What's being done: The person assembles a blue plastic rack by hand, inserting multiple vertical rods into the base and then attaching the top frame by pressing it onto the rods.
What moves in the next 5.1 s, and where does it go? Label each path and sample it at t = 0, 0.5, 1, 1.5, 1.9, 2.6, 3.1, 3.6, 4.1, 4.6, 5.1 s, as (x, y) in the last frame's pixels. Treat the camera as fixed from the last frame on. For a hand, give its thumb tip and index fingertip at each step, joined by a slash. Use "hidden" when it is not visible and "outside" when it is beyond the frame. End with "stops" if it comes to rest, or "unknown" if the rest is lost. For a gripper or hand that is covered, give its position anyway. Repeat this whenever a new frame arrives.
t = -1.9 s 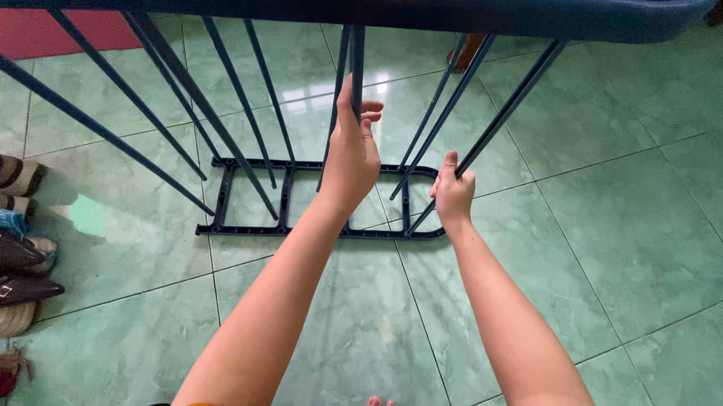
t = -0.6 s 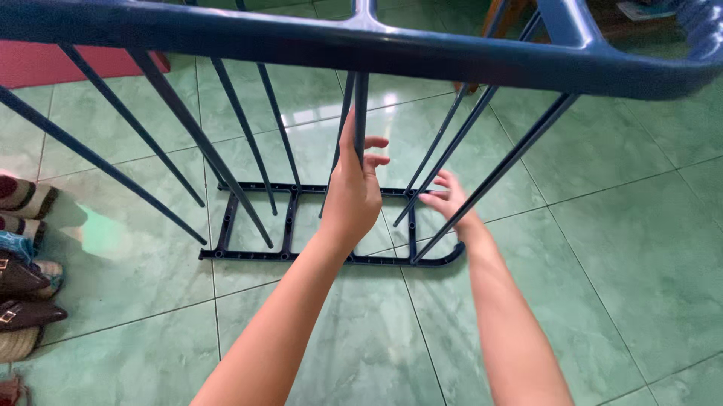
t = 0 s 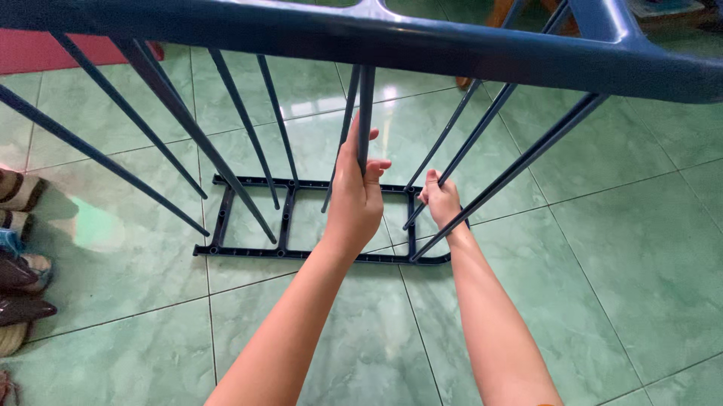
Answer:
blue plastic top frame: (367, 39) (367, 48) (371, 49) (376, 52) (357, 64) (366, 74) (403, 72) (415, 79) (421, 87) (393, 88) (372, 53)
blue rod: (365, 135) (364, 141) (365, 143) (368, 150) (353, 164) (362, 169) (378, 166) (383, 172) (386, 175) (373, 174) (364, 164)
blue rod: (460, 156) (459, 160) (457, 161) (452, 163) (452, 170) (454, 164) (452, 157) (449, 160) (445, 160) (438, 154) (233, 274)
left hand: (371, 164)/(358, 114) (372, 168)/(356, 116) (372, 167)/(358, 117) (375, 175)/(358, 135) (361, 202)/(368, 201) (361, 212)/(369, 215) (361, 212)/(366, 212) (361, 213)/(365, 214) (361, 212)/(365, 215) (360, 217)/(364, 215) (366, 226)/(350, 214)
right hand: (432, 169)/(429, 190) (435, 168)/(430, 189) (437, 169)/(431, 190) (425, 176)/(421, 188) (400, 225)/(401, 216) (408, 220)/(409, 216) (413, 219)/(414, 216) (412, 220)/(414, 217) (413, 222)/(414, 219) (411, 224)/(416, 220) (420, 217)/(430, 196)

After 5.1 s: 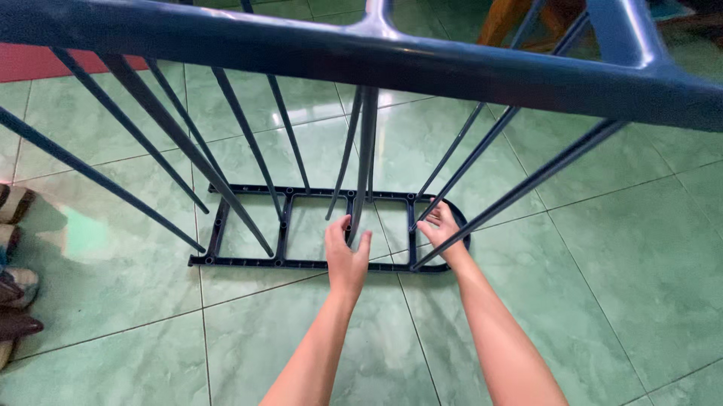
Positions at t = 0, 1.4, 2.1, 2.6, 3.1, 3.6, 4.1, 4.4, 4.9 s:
blue plastic base frame: (322, 230) (304, 249) (279, 246) (267, 245) (267, 224) (281, 224) (296, 248) (287, 255) (299, 248)
blue plastic top frame: (373, 56) (361, 59) (286, 106) (267, 76) (233, 68) (292, 66) (244, 107) (230, 98) (221, 114)
blue rod: (365, 169) (287, 163) (287, 163) hidden hidden hidden hidden hidden hidden
blue rod: (516, 194) (516, 194) (286, 300) (199, 337) (105, 242) (143, 226) (131, 238) (115, 241) (113, 266)
left hand: (367, 232)/(350, 220) (351, 292)/(304, 256) (313, 310)/(313, 299) (257, 308)/(257, 302) (233, 292)/(237, 280) (245, 285)/(248, 271) (232, 281)/(227, 267) (225, 282)/(217, 269) (244, 300)/(201, 287)
right hand: (421, 222)/(431, 200) (384, 323)/(393, 316) (338, 344)/(335, 327) (386, 330)/(363, 312) (358, 345)/(342, 328) (352, 360)/(338, 343) (331, 374)/(324, 358) (330, 318)/(327, 292) (330, 311)/(328, 302)

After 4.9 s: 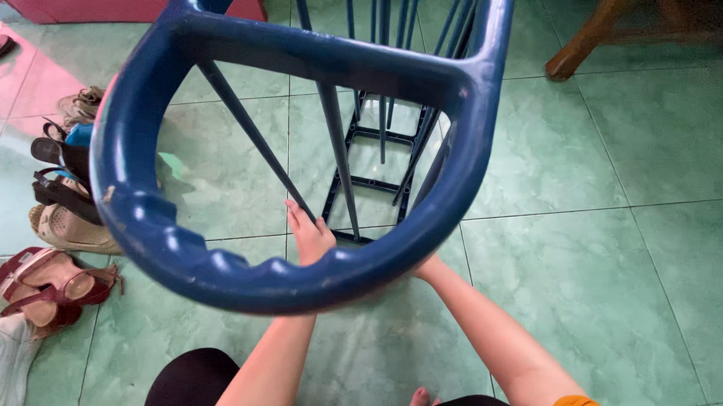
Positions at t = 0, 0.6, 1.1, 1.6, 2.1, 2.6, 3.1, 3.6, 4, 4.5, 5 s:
blue plastic base frame: (374, 184) (372, 182) (368, 179) (370, 180) (367, 175) (358, 174) (373, 176) (374, 176) (375, 184) (371, 179) (357, 184)
blue plastic top frame: (328, 51) (338, 36) (339, 54) (332, 44) (279, 56) (264, 34) (282, 39) (315, 29) (316, 40) (408, 41) (488, 45)
blue rod: (258, 141) (259, 141) (257, 128) (257, 128) (257, 128) (257, 128) (257, 128) (257, 128) (257, 128) (279, 138) (276, 181)
left hand: (321, 219)/(289, 200) (323, 225)/(291, 199) (397, 265)/(374, 232) (414, 238)/(411, 232) (405, 239)/(402, 229) (394, 229)/(395, 219) (403, 228)/(405, 220) (404, 227)/(405, 222) (408, 236)/(406, 224) (313, 241)/(302, 224) (316, 226)/(314, 218)
right hand: (388, 251)/(386, 244) (395, 244)/(391, 241) (392, 251)/(391, 246) (396, 247)/(392, 249) (389, 244)/(385, 229) (391, 245)/(391, 242) (389, 239)/(389, 230) (392, 240)/(391, 230) (386, 242)/(385, 236) (377, 262)/(382, 244) (324, 306)/(336, 291)

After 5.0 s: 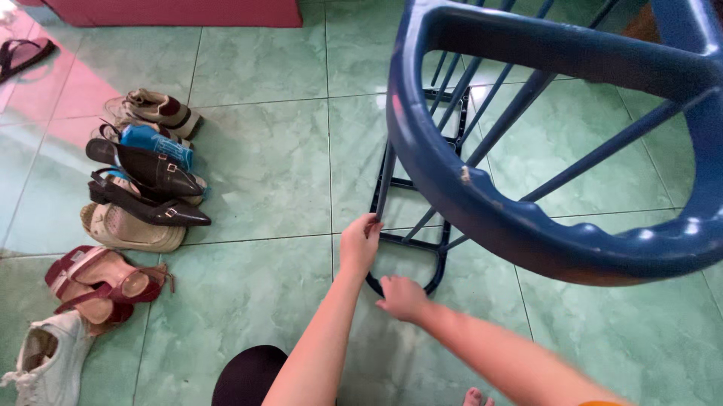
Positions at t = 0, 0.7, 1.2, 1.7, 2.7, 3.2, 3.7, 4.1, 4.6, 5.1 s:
blue plastic base frame: (409, 184) (435, 177) (454, 174) (481, 170) (479, 169) (479, 170) (477, 167) (527, 175) stops
blue plastic top frame: (559, 47) (670, 79) outside outside outside outside outside (717, 19) outside outside
blue rod: (386, 175) (497, 130) (602, 130) (602, 138) (584, 138) (581, 139) (581, 127) (571, 136) (637, 213) (637, 213)
left hand: (379, 224)/(376, 216) (430, 231)/(426, 224) (487, 232)/(486, 224) (488, 229)/(488, 220) (483, 230)/(486, 218) (485, 229)/(483, 223) (479, 229)/(481, 223) (500, 195)/(502, 170) (668, 123)/outside (677, 93)/outside
right hand: (379, 304)/(389, 290) (452, 287)/(448, 285) (500, 286)/(495, 264) (498, 180)/(493, 197) (499, 178)/(504, 206) (499, 178)/(504, 205) (491, 184)/(493, 210) (487, 187)/(488, 201) outside outside

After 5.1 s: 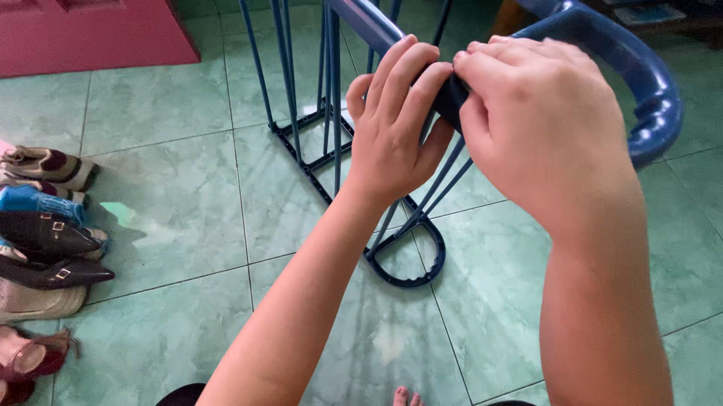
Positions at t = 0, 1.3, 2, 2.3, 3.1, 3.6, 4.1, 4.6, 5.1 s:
blue plastic base frame: (345, 186) (345, 186) (345, 186) (345, 186) (355, 191) (360, 199) (375, 230) (398, 228) (396, 227)
blue plastic top frame: (486, 39) (491, 53) (475, 56) (472, 58) (486, 53) (493, 47) (434, 74) (454, 52) (434, 75)
blue rod: (334, 136) (334, 136) (334, 136) (334, 136) (334, 136) (334, 136) (334, 136) (334, 136) (481, 155)
left hand: (444, 116)/(445, 64) (431, 144)/(451, 71) (405, 139)/(426, 53) (364, 205)/(355, 158) (343, 253)/(353, 235) (352, 266)/(365, 248) (397, 321)/(407, 291) (379, 282)/(383, 259) (393, 291)/(400, 261)
right hand: (475, 91)/(464, 61) (481, 104)/(475, 82) (405, 244)/(411, 245) (374, 242)/(392, 241) (361, 263)/(359, 241) (379, 284)/(381, 268) (428, 309)/(432, 298) (444, 276)/(451, 274) (410, 261)/(408, 255)

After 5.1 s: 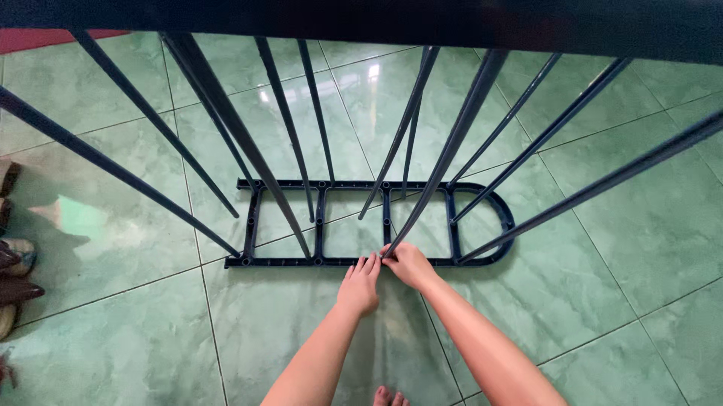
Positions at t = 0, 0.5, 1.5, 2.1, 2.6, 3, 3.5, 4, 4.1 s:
blue rod: (445, 158) (456, 155) stops
left hand: (370, 291)/(375, 258) (371, 291)/(381, 258) (360, 233)/(356, 205) (379, 225)/(387, 204) (376, 235)/(377, 218) (391, 254)/(382, 230) (398, 259)/(378, 228) stops
right hand: (385, 260)/(383, 252) (388, 261)/(385, 252) (412, 211)/(412, 201) (393, 230)/(391, 219) (384, 227)/(387, 221) stops

